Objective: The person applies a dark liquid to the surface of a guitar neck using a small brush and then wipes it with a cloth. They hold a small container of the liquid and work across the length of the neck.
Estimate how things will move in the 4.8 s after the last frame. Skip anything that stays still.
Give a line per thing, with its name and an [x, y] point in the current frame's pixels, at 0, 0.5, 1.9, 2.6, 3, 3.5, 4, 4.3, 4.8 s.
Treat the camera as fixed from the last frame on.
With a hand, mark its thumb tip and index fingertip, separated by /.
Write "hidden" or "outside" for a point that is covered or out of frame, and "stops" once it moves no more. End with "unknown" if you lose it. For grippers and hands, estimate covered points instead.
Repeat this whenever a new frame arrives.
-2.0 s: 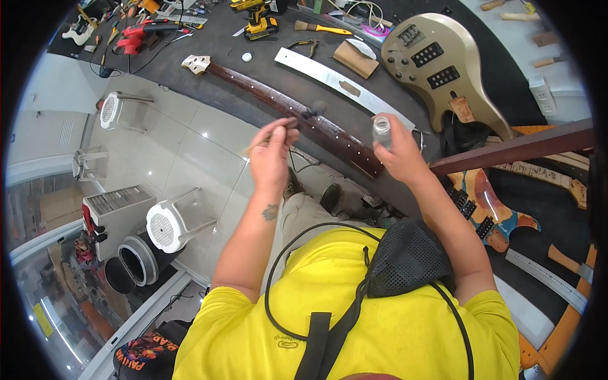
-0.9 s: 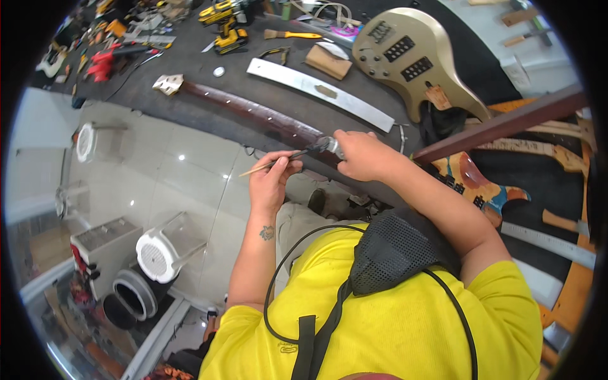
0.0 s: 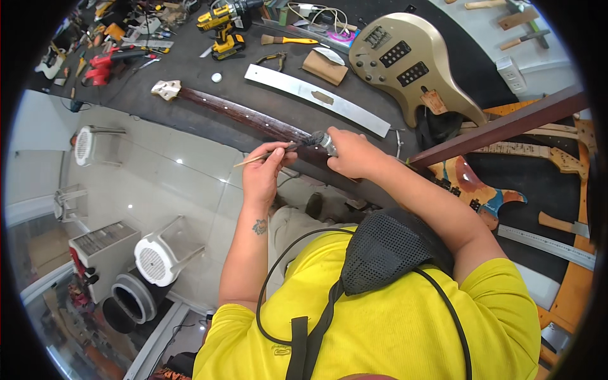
thin brush with dark bristles: [281, 151] [267, 146] [265, 153] [220, 135] [263, 158] [278, 158] [283, 154] [299, 160] [270, 151]
small clear glass bottle: [329, 144] [331, 138] [369, 143] [368, 145] [370, 143] [375, 142] [383, 142] [382, 143] [383, 149]
left hand: [279, 147]/[284, 141] [252, 147]/[259, 140] [263, 148]/[265, 142] [218, 134]/[220, 129] [263, 156]/[266, 149] [278, 153]/[281, 147] [285, 154]/[287, 147] [301, 156]/[303, 151] [270, 152]/[272, 146]
right hand: [332, 157]/[333, 139] [331, 151]/[330, 127] [365, 150]/[367, 128] [364, 151]/[365, 129] [367, 149]/[367, 128] [370, 147]/[371, 126] [378, 149]/[380, 127] [378, 149]/[380, 127] [378, 153]/[381, 133]

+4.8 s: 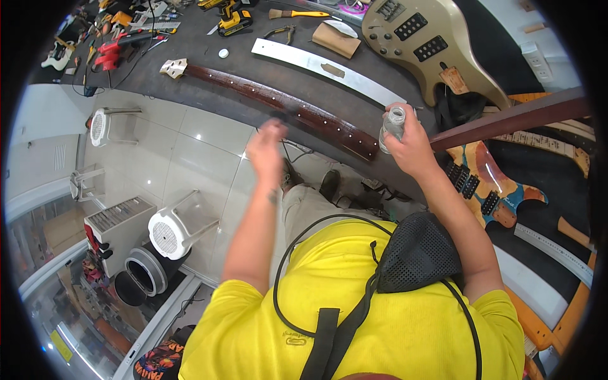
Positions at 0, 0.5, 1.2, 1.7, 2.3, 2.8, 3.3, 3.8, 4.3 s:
thin brush with dark bristles: [275, 125] [210, 101] [287, 136] [314, 153] [308, 133] [299, 118] [303, 122] [299, 130] [305, 134]
small clear glass bottle: [393, 125] [383, 126] [386, 124] [377, 118] [391, 118] [362, 124] [363, 131] [358, 136] [358, 139]
left hand: [274, 126]/[277, 120] [207, 98]/[209, 93] [278, 135]/[280, 130] [318, 152]/[321, 147] [307, 132]/[312, 126] [303, 113]/[312, 107] [300, 116]/[309, 112] [300, 125]/[308, 122] [304, 129]/[311, 126]
right hand: [388, 130]/[391, 107] [380, 131]/[380, 107] [381, 130]/[382, 106] [375, 123]/[374, 100] [388, 128]/[387, 104] [365, 137]/[362, 111] [368, 143]/[365, 122] [362, 147]/[359, 127] [365, 150]/[361, 132]

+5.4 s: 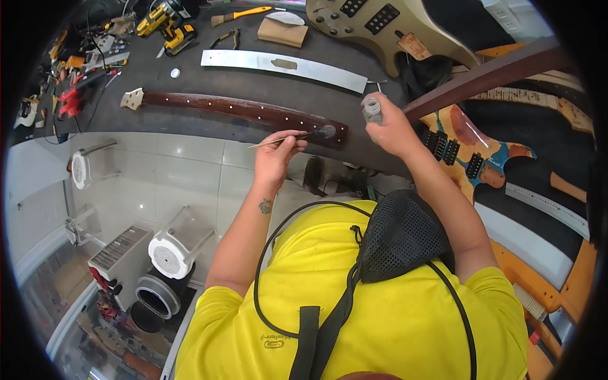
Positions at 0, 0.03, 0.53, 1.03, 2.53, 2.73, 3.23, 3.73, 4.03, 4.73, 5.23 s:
thin brush with dark bristles: [293, 138] [297, 142] [278, 140] [301, 143] [296, 128] [255, 125] [282, 142] [294, 149] [235, 137] [289, 135] [288, 134]
small clear glass bottle: [373, 112] [375, 112] [374, 117] [374, 115] [376, 113] [377, 111] [365, 109] [360, 107] stops
left hand: [290, 134]/[296, 128] [296, 137]/[302, 131] [277, 138]/[282, 132] [301, 139]/[307, 135] [301, 122]/[306, 118] [268, 121]/[273, 116] [283, 141]/[288, 135] [288, 146]/[291, 139] [247, 134]/[250, 128] [286, 130]/[289, 125] [287, 132]/[289, 125]
right hand: [368, 124]/[363, 104] [370, 123]/[366, 102] [372, 124]/[367, 104] [372, 122]/[367, 103] [375, 121]/[371, 101] [375, 120]/[371, 100] [364, 117]/[357, 98] [358, 115]/[351, 94] stops

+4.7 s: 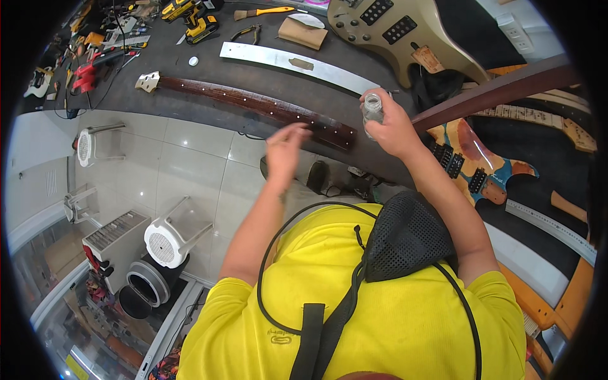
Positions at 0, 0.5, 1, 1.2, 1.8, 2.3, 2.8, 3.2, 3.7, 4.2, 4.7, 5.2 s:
thin brush with dark bristles: [298, 131] [297, 130] [321, 147] [232, 125] [220, 127] [212, 124] [218, 121] [276, 129] [273, 125] [258, 117] [168, 102] [167, 106]
small clear glass bottle: [372, 111] [373, 108] [370, 107] [372, 108] [368, 111] [367, 113] [367, 110] [360, 113] [364, 116] [358, 117] [346, 117] [307, 98]
left hand: [295, 126]/[299, 121] [296, 128]/[299, 121] [319, 143]/[322, 134] [237, 122]/[240, 115] [232, 125]/[234, 116] [214, 119]/[216, 112] [215, 119]/[218, 113] [271, 124]/[275, 118] [265, 116]/[268, 111] [251, 110]/[255, 104] [171, 99]/[174, 94] [170, 104]/[174, 98]
right hand: [371, 119]/[366, 98] [372, 117]/[365, 96] [373, 115]/[363, 95] [372, 114]/[364, 94] [368, 116]/[360, 96] [368, 118]/[359, 98] [367, 116]/[358, 96] [361, 120]/[351, 100] [364, 122]/[356, 102] [358, 122]/[349, 103] [348, 120]/[337, 102] [311, 103]/[298, 85]

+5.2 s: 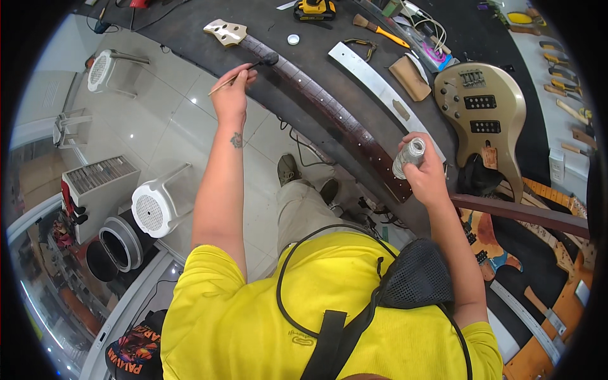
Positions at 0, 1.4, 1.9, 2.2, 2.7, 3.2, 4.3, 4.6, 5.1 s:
thin brush with dark bristles: [244, 71] [255, 89] [235, 58] [249, 62] [244, 59] [243, 56] [324, 97] [309, 104] [301, 117]
small clear glass bottle: [409, 157] [443, 159] [431, 157] [434, 165] [433, 163] [426, 156] [370, 112] [359, 112] [345, 111]
left hand: [250, 71]/[255, 66] [223, 103]/[260, 76] [239, 60]/[238, 51] [252, 68]/[253, 59] [249, 65]/[252, 57] [252, 63]/[256, 54] [297, 101]/[333, 90] [291, 108]/[318, 99] [291, 121]/[308, 110]
right hand: [410, 163]/[407, 140] [443, 161]/[448, 139] [432, 159]/[435, 138] [433, 167]/[438, 146] [433, 165]/[438, 143] [425, 159]/[430, 136] [369, 126]/[373, 100] [362, 127]/[365, 107] [357, 127]/[356, 114]

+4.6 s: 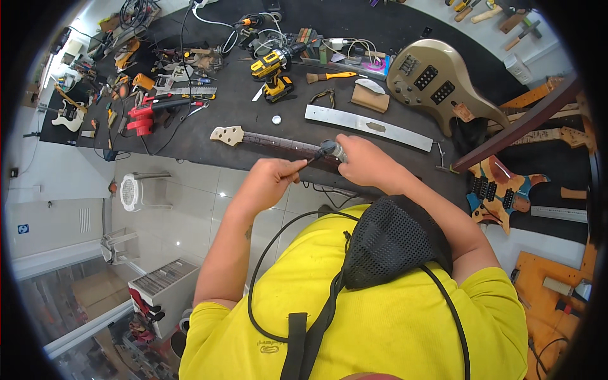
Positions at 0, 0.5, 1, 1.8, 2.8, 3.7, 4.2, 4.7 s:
thin brush with dark bristles: [304, 165] [306, 175] [306, 155] [286, 167] [322, 175] [304, 163] [254, 154] [249, 148]
small clear glass bottle: [339, 151] [332, 155] [334, 142] [376, 144] [393, 152] [391, 155] [385, 154] [379, 157]
left hand: [295, 174]/[307, 159] [301, 181]/[308, 168] [300, 163]/[306, 149] [286, 174]/[289, 164] [317, 180]/[317, 175] [307, 171]/[305, 170] [262, 159]/[262, 156] [254, 153]/[254, 150]
right hand: [346, 160]/[342, 145] [345, 162]/[341, 153] [336, 151]/[332, 135] [374, 149]/[369, 132] [392, 156]/[386, 141] [393, 158]/[385, 142] [387, 156]/[378, 140] [381, 160]/[372, 145]

